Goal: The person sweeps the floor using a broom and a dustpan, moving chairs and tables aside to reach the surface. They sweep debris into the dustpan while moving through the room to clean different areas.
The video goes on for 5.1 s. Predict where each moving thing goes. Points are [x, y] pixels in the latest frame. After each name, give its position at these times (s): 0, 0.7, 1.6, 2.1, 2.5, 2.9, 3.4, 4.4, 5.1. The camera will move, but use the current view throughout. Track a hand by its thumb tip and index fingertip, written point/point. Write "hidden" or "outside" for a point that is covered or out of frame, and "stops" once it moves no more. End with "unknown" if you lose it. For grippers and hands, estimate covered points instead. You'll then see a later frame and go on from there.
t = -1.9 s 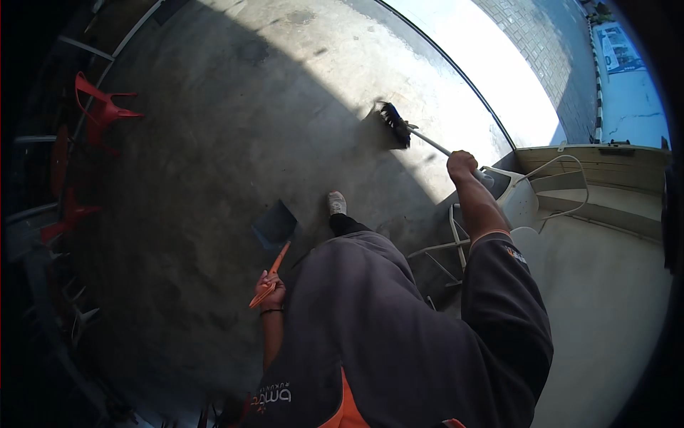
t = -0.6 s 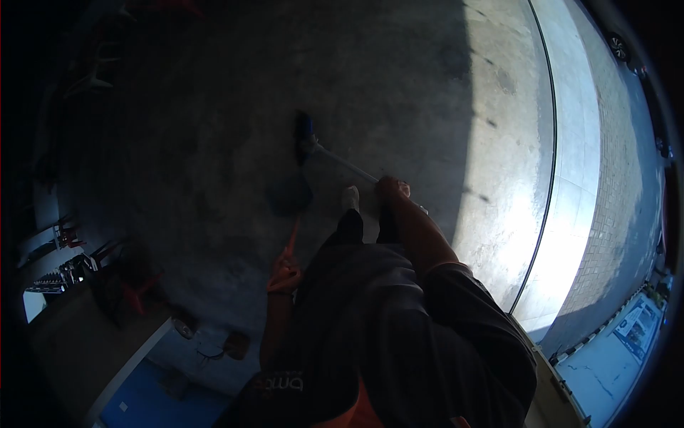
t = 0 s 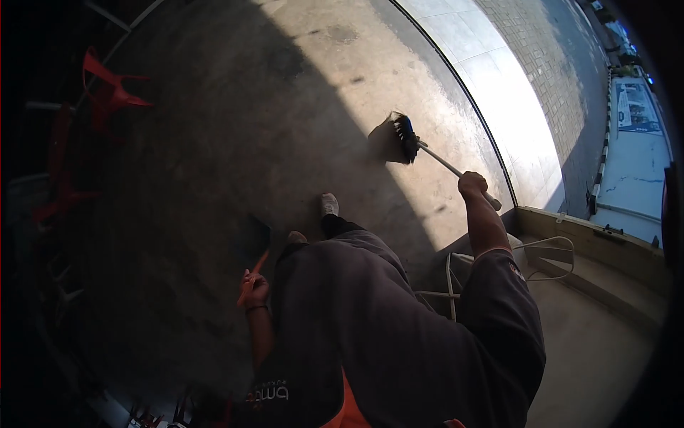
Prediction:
broom with blue head and grey handle: [420, 144] [321, 134] [195, 142] [373, 56] [398, 45] [225, 54] [149, 103] [387, 3] [210, 2]
dark dustpan with orange handle: [258, 241] [239, 215] [185, 229] [212, 136] [215, 96] [193, 128] [168, 167] [194, 41] [183, 55]
left hand: [245, 271]/[246, 276] [234, 249]/[238, 245] [194, 251]/[201, 241] [194, 167]/[204, 162] [199, 132]/[207, 129] [190, 153]/[198, 148] [174, 192]/[175, 191] [170, 64]/[176, 62] [173, 75]/[176, 71]
right hand: [466, 181]/[468, 181] [420, 143]/[421, 143] [259, 130]/[267, 127] [420, 81]/[424, 85] [449, 71]/[453, 76] [299, 46]/[311, 49] [197, 80]/[206, 79] [405, 15]/[411, 19] outside

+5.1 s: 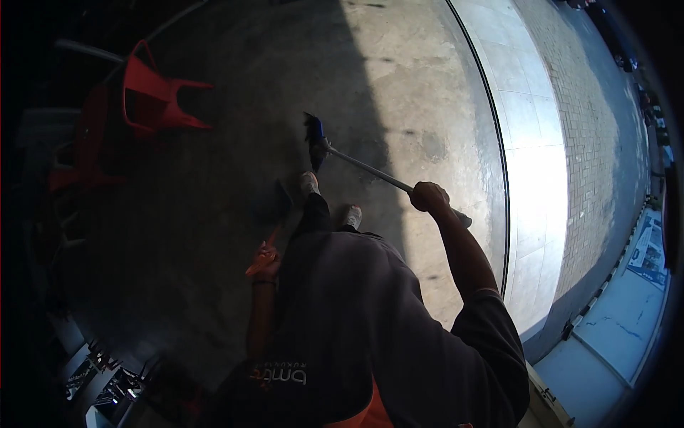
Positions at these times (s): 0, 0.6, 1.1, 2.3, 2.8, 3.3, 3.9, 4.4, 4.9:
broom with blue head and grey handle: [327, 148] [223, 132] [368, 121] [267, 55] [232, 65] [396, 60] [470, 60] [267, 12] [241, 25]
dark dustpan with orange handle: [276, 209] [219, 202] [251, 160] [247, 134] [220, 128] [264, 77] [305, 47] [247, 73] [212, 70]
left hand: [262, 241]/[267, 240] [223, 248]/[224, 247] [235, 185]/[242, 182] [235, 158]/[246, 156] [209, 161]/[212, 159] [238, 96]/[240, 96] [270, 66]/[274, 67] [233, 93]/[242, 95] [214, 90]/[215, 89]
right hand: [416, 195]/[418, 196] [278, 147]/[283, 146] [439, 180]/[442, 183] [342, 78]/[345, 82] [288, 70]/[296, 73] [461, 101]/[465, 107] [513, 101]/[516, 107] [328, 26]/[335, 32] [299, 22]/[305, 26]

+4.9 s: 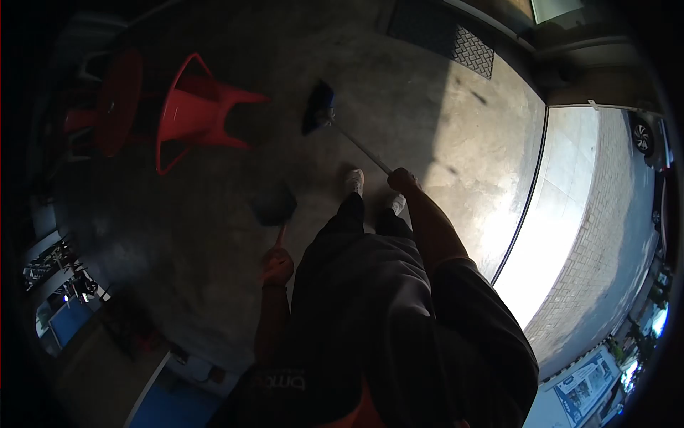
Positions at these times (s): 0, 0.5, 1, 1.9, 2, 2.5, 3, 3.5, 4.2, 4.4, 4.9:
broom with blue head and grey handle: [329, 121] [486, 211] [541, 261] [354, 59] [352, 57] [465, 107] [560, 230] [523, 109] [434, 12] [472, 36] [556, 105]
dark dustpan with orange handle: [277, 210] [374, 169] [449, 152] [317, 127] [315, 117] [378, 96] [478, 87] [461, 85] [375, 48] [401, 33] [487, 16]
left hand: [276, 254]/[277, 251] [340, 190]/[339, 195] [403, 179]/[402, 185] [315, 183]/[314, 187] [315, 172]/[315, 175] [355, 107]/[365, 111] [443, 91]/[444, 96] [438, 91]/[445, 97] [369, 68]/[370, 67] [387, 42]/[388, 43] [468, 10]/[471, 15]
right hand: [395, 176]/[398, 179] [500, 282]/[499, 282] [526, 310]/[524, 313] [412, 107]/[421, 118] [409, 104]/[416, 113] [511, 189]/[509, 193] [543, 269]/[540, 271] [539, 194]/[537, 204] [485, 66]/[485, 73] [522, 99]/[523, 108] [576, 164]/[574, 168]

